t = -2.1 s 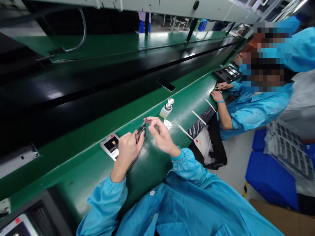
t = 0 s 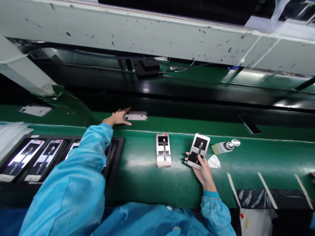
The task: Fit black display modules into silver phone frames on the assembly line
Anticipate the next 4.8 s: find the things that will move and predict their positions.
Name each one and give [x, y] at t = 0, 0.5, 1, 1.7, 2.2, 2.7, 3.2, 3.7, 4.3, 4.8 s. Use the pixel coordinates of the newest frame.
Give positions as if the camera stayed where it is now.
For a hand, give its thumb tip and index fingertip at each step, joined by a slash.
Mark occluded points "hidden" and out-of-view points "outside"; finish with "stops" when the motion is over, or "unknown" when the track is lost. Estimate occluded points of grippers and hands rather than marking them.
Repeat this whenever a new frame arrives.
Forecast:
black display module: [198, 151] [200, 150] [233, 150] [199, 148] [178, 139] [161, 126] [162, 122] [216, 148] [208, 151] [160, 132]
silver phone frame: [136, 116] [140, 106] [166, 143] [151, 129] [151, 128] [158, 128] [163, 128] [201, 151] [204, 152] [161, 133]
left hand: [134, 107]/[132, 105] [142, 108]/[133, 99] [146, 127]/[163, 114] [146, 112]/[156, 103] [145, 112]/[155, 104] unknown
right hand: [197, 154]/[192, 151] [201, 153]/[194, 150] [228, 176]/[211, 153] [192, 184]/[194, 151] [181, 171]/[187, 142] [167, 154]/[174, 129] [163, 150]/[169, 131] [200, 133]/[190, 148] [199, 136]/[190, 151] [176, 155]/[175, 170]

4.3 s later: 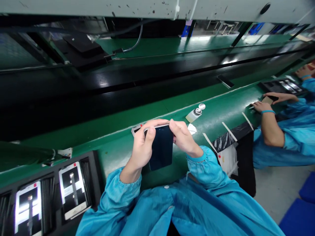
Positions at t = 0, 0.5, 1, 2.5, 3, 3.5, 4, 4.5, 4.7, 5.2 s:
black display module: [160, 147] [117, 139] [114, 138] hidden [160, 101] stops
silver phone frame: [160, 147] [117, 139] [114, 138] hidden [160, 101] stops
black display module: [137, 130] hidden hidden [143, 142] [152, 129] [140, 135] [131, 133] [135, 131] [139, 130] [169, 133]
left hand: [156, 124]/[166, 126] [93, 106]/[117, 106] [88, 113]/[111, 108] unknown
right hand: [165, 121]/[165, 136] [152, 148]/[158, 160] [147, 152]/[161, 164] [141, 144]/[152, 144] [160, 130]/[160, 131] [144, 131]/[143, 129] [167, 120]/[167, 125] [165, 124]/[166, 126] [164, 122]/[168, 124] [168, 134]/[165, 136]

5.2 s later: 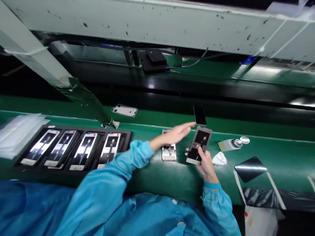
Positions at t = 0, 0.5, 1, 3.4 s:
black display module: [199, 146] [202, 152] [203, 151] hidden
silver phone frame: [125, 110] [144, 110] [159, 109] hidden
right hand: [197, 146]/[191, 147] [208, 152]/[196, 150] [209, 152]/[195, 149] unknown

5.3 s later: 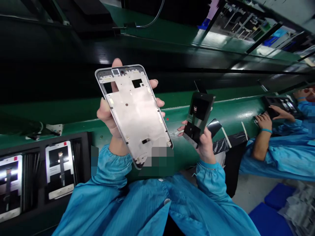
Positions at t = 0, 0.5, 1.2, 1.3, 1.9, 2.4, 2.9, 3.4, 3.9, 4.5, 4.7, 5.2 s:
black display module: [198, 119] [183, 121] hidden hidden hidden hidden hidden [244, 133] [177, 115] [176, 113] [176, 110] [177, 99]
silver phone frame: hidden [139, 107] hidden hidden hidden hidden hidden [244, 133] [177, 115] [176, 113] [176, 110] [177, 99]
right hand: [199, 136]/[185, 125] [185, 150]/[187, 121] [163, 140]/[167, 105] [159, 140]/[164, 105] [156, 136]/[160, 108] [187, 112]/[167, 103] [195, 112]/[184, 129] [188, 103]/[167, 116] [168, 134]/[166, 146] [160, 136]/[158, 150] [156, 139]/[152, 151] [182, 126]/[182, 130]

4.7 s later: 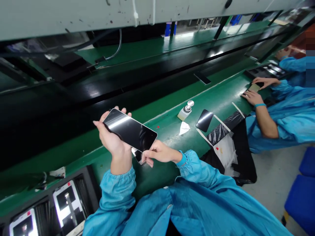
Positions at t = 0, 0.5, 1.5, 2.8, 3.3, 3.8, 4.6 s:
black display module: [130, 130] [149, 111] hidden [189, 86] stops
silver phone frame: [130, 130] [149, 111] hidden [189, 86] stops
black display module: [138, 155] [138, 155] [138, 155] [138, 139] [139, 132] [147, 135] [118, 136]
left hand: [93, 116]/[109, 114] [149, 101]/[148, 101] unknown
right hand: [142, 154]/[147, 165] [172, 130]/[175, 133] [204, 116]/[205, 119] [154, 138]/[156, 121] [138, 131]/[139, 129] [144, 131]/[147, 131] [160, 126]/[163, 129]

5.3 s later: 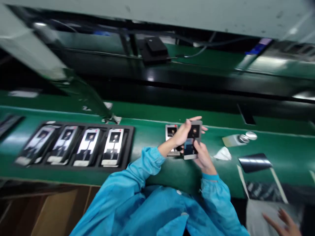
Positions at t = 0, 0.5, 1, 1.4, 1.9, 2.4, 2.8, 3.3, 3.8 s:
black display module: [192, 140] [202, 141] [199, 141] [198, 139] [197, 138] [196, 137] [202, 149] [252, 145] [275, 145]
silver phone frame: hidden [105, 104] [125, 98] [160, 101] [162, 103] [164, 93] [185, 126] [186, 117] [183, 113]
left hand: [188, 116]/[200, 115] [138, 82]/[134, 76] [140, 97]/[138, 91] [167, 103]/[165, 99] [160, 109]/[154, 101] [164, 94]/[155, 85] [165, 97]/[184, 94] [168, 90]/[189, 92] [169, 87]/[184, 88]
right hand: [192, 139]/[186, 142] [213, 142]/[198, 138] [211, 141]/[196, 136] [211, 139]/[195, 136] [213, 136]/[195, 134] [213, 136]/[196, 134] [215, 148]/[200, 144] [226, 161]/[226, 137] [233, 165]/[235, 137]

